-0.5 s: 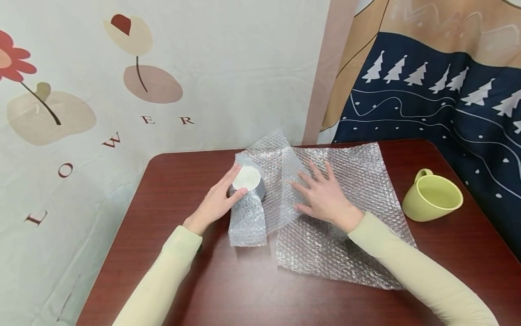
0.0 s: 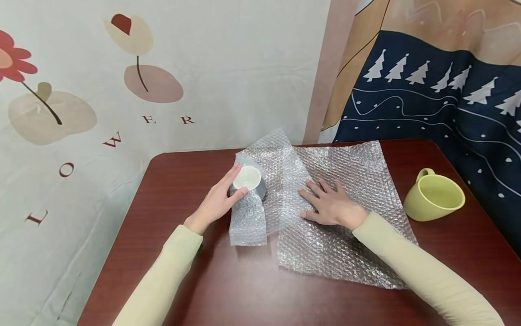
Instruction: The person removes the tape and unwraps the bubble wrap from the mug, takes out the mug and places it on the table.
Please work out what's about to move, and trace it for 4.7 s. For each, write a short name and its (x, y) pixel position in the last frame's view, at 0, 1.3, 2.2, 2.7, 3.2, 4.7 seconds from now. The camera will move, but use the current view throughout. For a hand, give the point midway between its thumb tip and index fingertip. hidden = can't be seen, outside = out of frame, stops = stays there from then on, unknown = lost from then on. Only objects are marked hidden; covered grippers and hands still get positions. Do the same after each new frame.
left hand: (236, 177) (236, 177) (234, 179) (231, 179) (235, 188) (218, 188)
right hand: (294, 201) (258, 191) unknown

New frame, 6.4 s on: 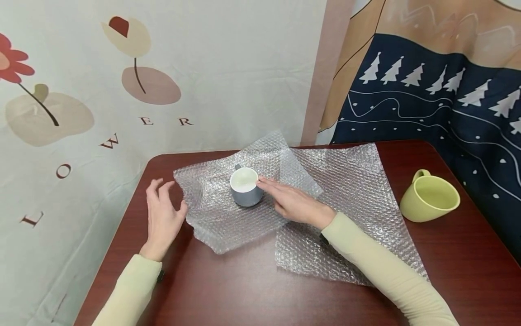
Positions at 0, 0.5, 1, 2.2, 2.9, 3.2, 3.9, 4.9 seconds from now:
gray mug with white interior: (246, 187) (246, 187) (246, 187) (246, 187) (248, 186) (249, 186) (247, 184) (227, 196)
left hand: (172, 194) (210, 204) (210, 211) (212, 205) (239, 177) (241, 178) (240, 177) (221, 191)

